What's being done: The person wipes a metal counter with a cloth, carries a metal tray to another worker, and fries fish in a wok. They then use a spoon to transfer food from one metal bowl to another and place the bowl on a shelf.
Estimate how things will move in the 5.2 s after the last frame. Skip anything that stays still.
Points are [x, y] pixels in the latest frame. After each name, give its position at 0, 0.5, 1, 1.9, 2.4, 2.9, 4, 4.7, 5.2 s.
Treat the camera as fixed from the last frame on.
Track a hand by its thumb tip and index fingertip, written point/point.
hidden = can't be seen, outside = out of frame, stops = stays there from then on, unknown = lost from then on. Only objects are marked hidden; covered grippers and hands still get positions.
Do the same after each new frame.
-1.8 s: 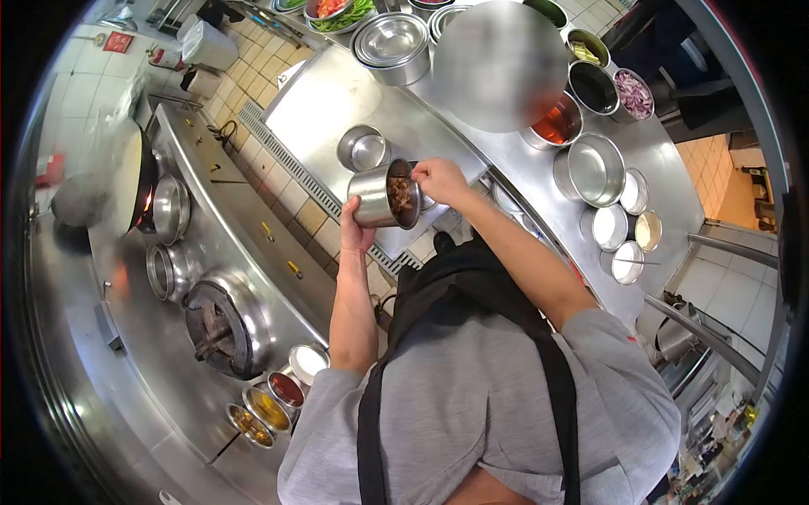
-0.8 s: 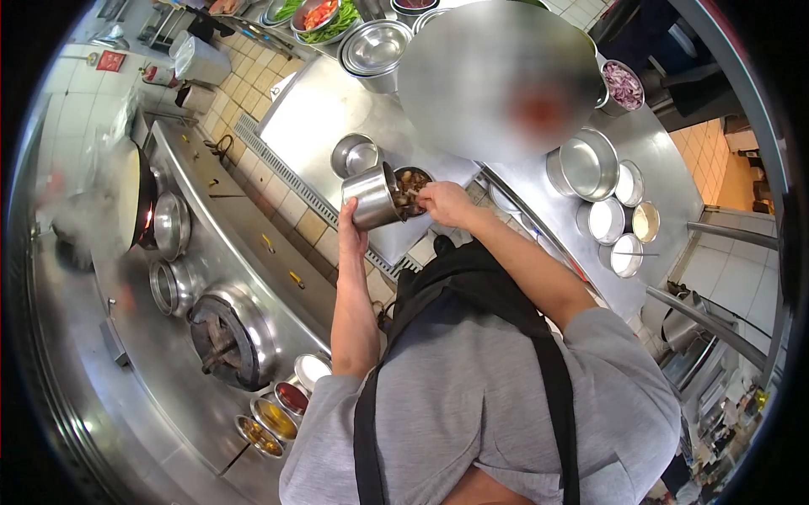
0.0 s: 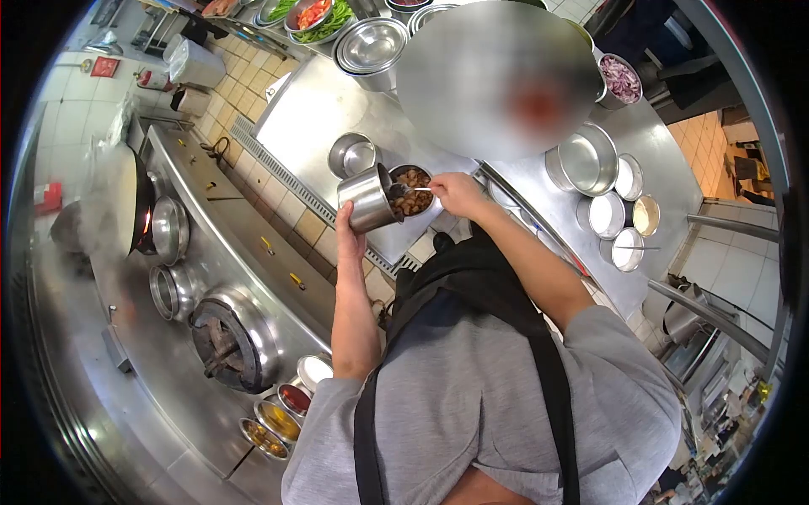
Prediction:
large steel pot: [369, 198] [343, 221] [355, 226] [351, 232] [356, 219] [367, 208] [359, 207] [368, 196] [367, 197]
metal spoon: [410, 189] [425, 190] [364, 219] hidden hidden hidden [372, 195] [402, 193] [398, 196]
left hand: [346, 203]/[356, 192] [309, 239]/[326, 214] [318, 241]/[338, 214] [320, 238]/[335, 218] [317, 228]/[342, 206] [328, 216]/[352, 198] [319, 216]/[341, 195] [341, 201]/[355, 189] [340, 200]/[353, 190]
right hand: [436, 189]/[435, 188] [450, 198]/[451, 195] [392, 221]/[392, 218] [373, 233]/[382, 235] [395, 219]/[396, 218] [397, 200]/[396, 199] [394, 205]/[393, 202] [418, 196]/[419, 195] [422, 202]/[421, 198]

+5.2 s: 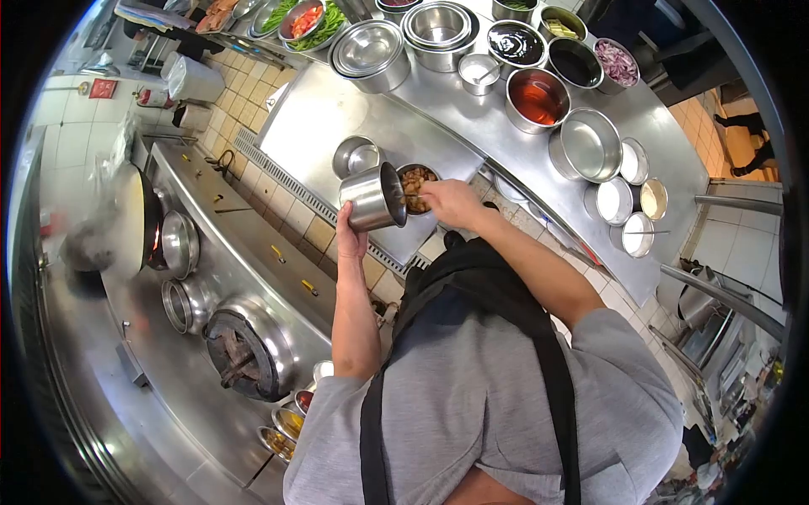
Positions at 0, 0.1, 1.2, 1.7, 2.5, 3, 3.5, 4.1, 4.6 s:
large steel pot: [373, 198] [375, 197] [333, 225] [342, 235] [372, 229] [488, 221] [695, 139] [687, 168] [687, 168]
small steel bowl: [417, 188] [417, 188] [417, 188] [417, 188] [417, 188] [417, 188] [417, 188] [405, 203] [466, 323]
metal spoon: [404, 195] [403, 196] [426, 196] [407, 190] [393, 236] [521, 245] hidden hidden hidden
left hand: [346, 203]/[358, 193] [345, 201]/[359, 190] [300, 239]/[311, 217] [309, 253]/[319, 230] [331, 233]/[351, 213] [445, 180]/[491, 191] [491, 212]/[497, 215] [403, 223]/[399, 224] [462, 335]/[461, 337]
right hand: [428, 199]/[427, 196] [418, 205]/[419, 203] [442, 200]/[445, 201] [424, 195]/[427, 194] [410, 218]/[422, 223] [534, 237]/[536, 234] [705, 176]/[703, 176] [706, 177]/[705, 182] [554, 277]/[543, 269]

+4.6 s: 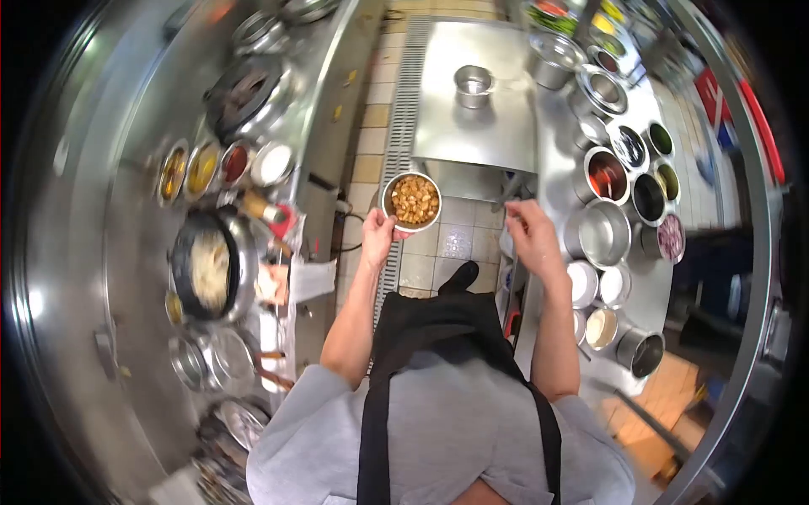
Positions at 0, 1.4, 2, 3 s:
small steel bowl: [412, 202] outside outside outside
left hand: [394, 216]/[391, 216] outside outside outside
right hand: [512, 221]/[512, 207] [331, 441]/[334, 439] [327, 481]/[329, 482] [365, 491]/[367, 490]

